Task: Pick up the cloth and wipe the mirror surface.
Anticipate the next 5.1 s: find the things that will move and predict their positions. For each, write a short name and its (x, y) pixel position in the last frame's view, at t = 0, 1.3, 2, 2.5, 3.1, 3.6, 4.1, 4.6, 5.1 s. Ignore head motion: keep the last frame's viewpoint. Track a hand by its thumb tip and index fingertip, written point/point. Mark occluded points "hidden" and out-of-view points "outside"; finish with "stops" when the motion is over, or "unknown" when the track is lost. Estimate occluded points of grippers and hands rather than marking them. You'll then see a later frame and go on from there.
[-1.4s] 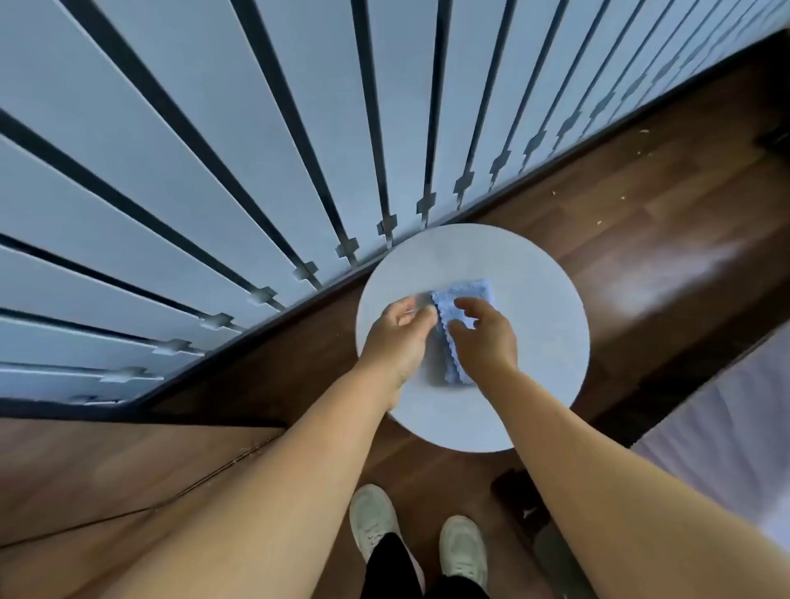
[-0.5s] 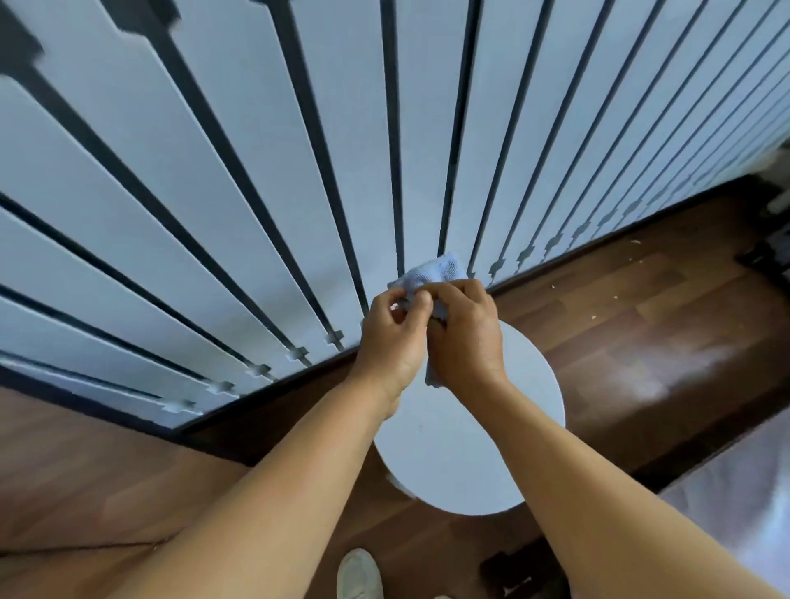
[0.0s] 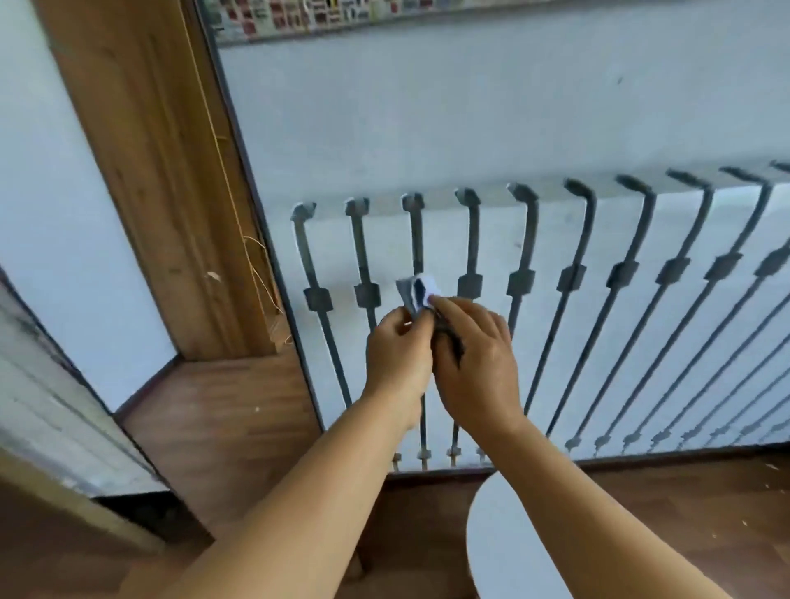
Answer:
light blue cloth: (423, 303) outside outside outside outside outside outside outside outside
left hand: (435, 304)/(448, 316) outside outside outside outside outside outside outside outside
right hand: (442, 327)/(433, 297) outside outside outside outside outside outside outside outside

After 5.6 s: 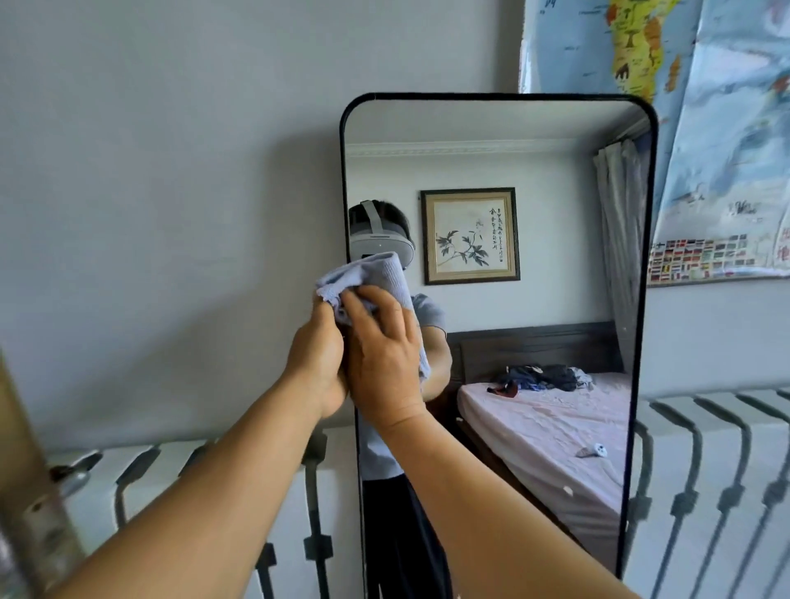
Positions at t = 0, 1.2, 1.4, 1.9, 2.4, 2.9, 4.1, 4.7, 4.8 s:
light blue cloth: (370, 294) (635, 321) (593, 336) (378, 395) (518, 388) (625, 400) (458, 440) (617, 453) (618, 453)
left hand: (337, 288)/(372, 298) (364, 345)/(388, 360) (355, 370)/(366, 372) (356, 398)/(383, 405) (365, 392)/(372, 412) (361, 394)/(382, 413) (344, 433)/(376, 424) (352, 464)/(377, 456) (352, 478)/(373, 468)
right hand: (347, 325)/(344, 293) (621, 340)/(630, 313) (579, 354)/(582, 329) (360, 432)/(357, 397) (510, 419)/(507, 381) (618, 429)/(621, 394) (451, 479)/(448, 436) (605, 478)/(612, 443) (607, 483)/(614, 444)

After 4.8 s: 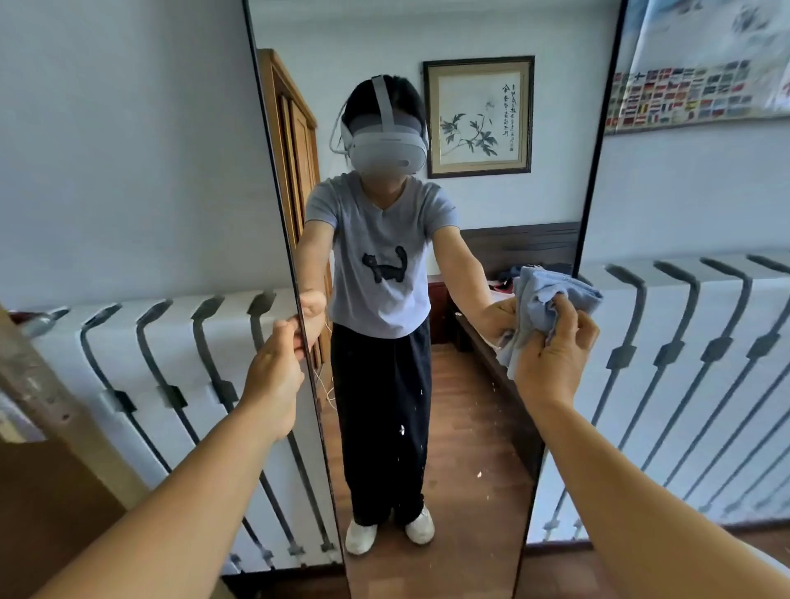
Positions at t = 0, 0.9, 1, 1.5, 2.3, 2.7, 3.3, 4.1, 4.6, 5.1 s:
light blue cloth: (552, 303) (337, 346) (369, 342) (532, 354) (361, 410) (323, 432) (532, 417) (340, 475) (499, 458) (448, 488)
left hand: (285, 319)/(311, 315) (282, 369)/(308, 367) (294, 375)/(312, 372) (313, 393)/(322, 404) (318, 427)/(325, 409) (318, 432)/(330, 433) (323, 432)/(322, 402) (319, 465)/(334, 471) (325, 465)/(328, 483) (328, 466)/(330, 486)
right hand: (537, 330)/(550, 295) (341, 380)/(331, 348) (370, 376)/(364, 344) (520, 377)/(534, 346) (359, 431)/(351, 403) (333, 457)/(316, 430) (525, 432)/(536, 409) (339, 500)/(328, 478) (492, 471)/(497, 451) (442, 505)/(446, 481)

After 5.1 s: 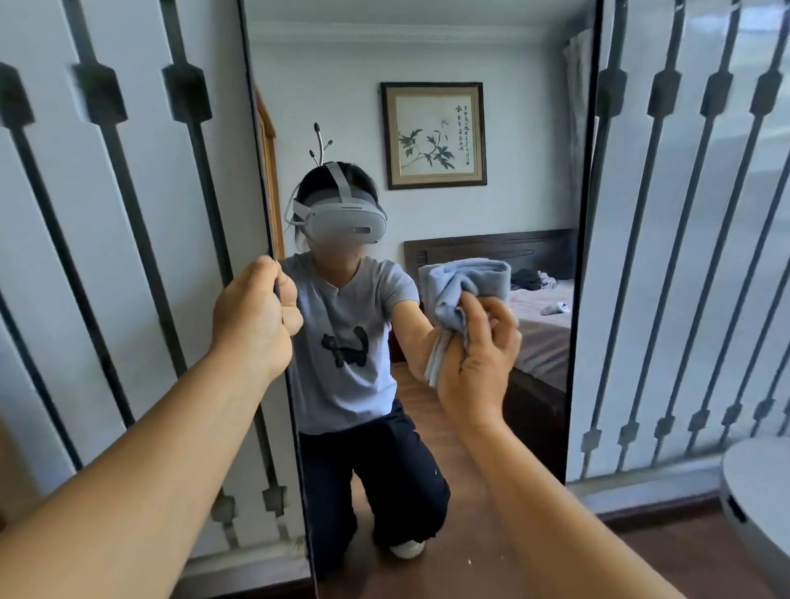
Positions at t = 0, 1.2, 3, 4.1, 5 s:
light blue cloth: (462, 296) (554, 346) (545, 418) (467, 452) (329, 407)
left hand: (274, 266)/(276, 277) (280, 340)/(294, 365) (286, 339)/(290, 363) (278, 455)/(304, 450) (265, 463)/(308, 465)
right hand: (454, 322)/(457, 293) (548, 373)/(550, 344) (540, 450)/(565, 413) (463, 484)/(472, 446) (329, 429)/(304, 402)

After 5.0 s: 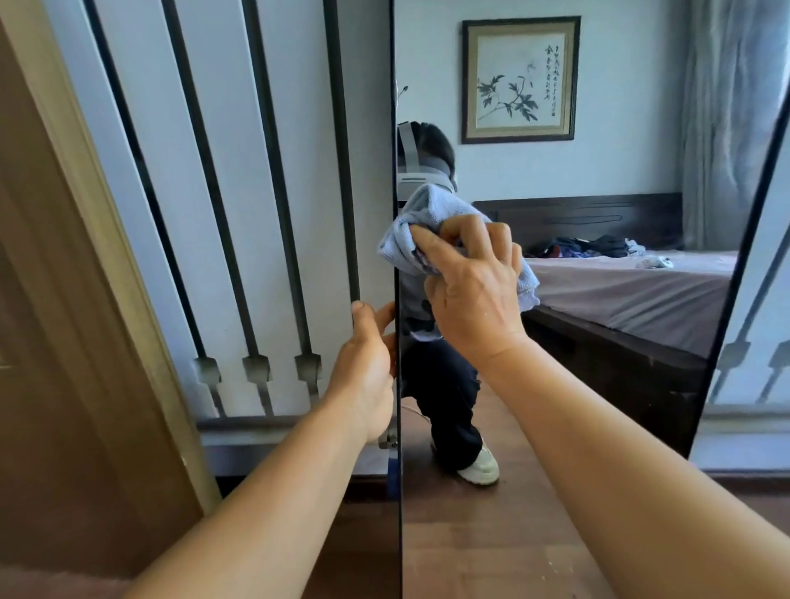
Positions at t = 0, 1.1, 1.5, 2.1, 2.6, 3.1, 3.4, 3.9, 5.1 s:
light blue cloth: (442, 237) (443, 338) (517, 357) (663, 392) (438, 445) (525, 439) (664, 474) (528, 483) (645, 527)
left hand: (366, 298)/(412, 304) (382, 336)/(413, 350) (397, 369)/(420, 360) (397, 379)/(422, 386) (401, 385)/(418, 390) (401, 404)/(416, 409) (398, 439)/(412, 432) (399, 443)/(412, 441) (400, 465)/(410, 456)
right hand: (440, 263)/(414, 229) (434, 360)/(413, 342) (509, 382)/(507, 355) (649, 428)/(676, 386) (422, 472)/(415, 448) (520, 469)/(524, 446) (652, 492)/(672, 467) (515, 515)/(528, 482) (641, 545)/(658, 526)

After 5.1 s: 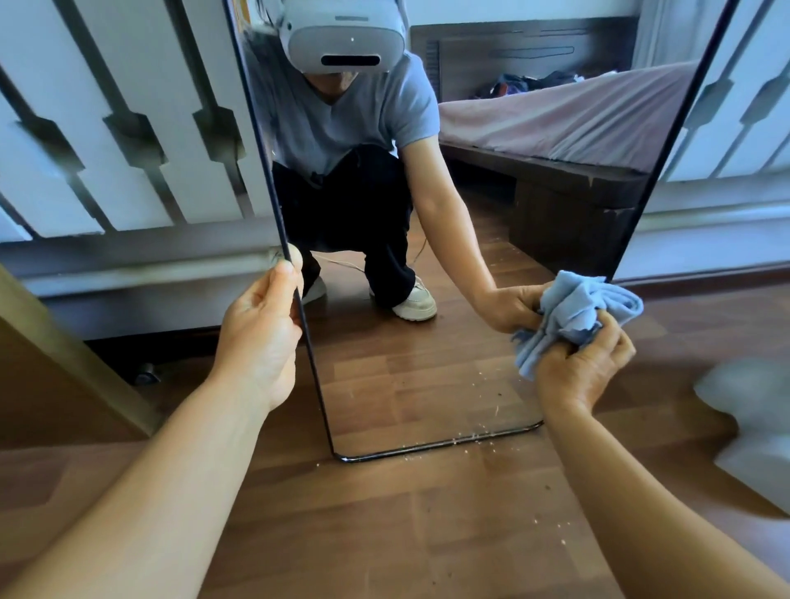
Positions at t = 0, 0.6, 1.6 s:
light blue cloth: (578, 311) (362, 374) (551, 373)
left hand: (293, 263)/(310, 257) (292, 268)/(312, 260) (308, 317)/(315, 309)
right hand: (571, 327)/(590, 308) (339, 413)/(349, 378) (538, 384)/(568, 369)

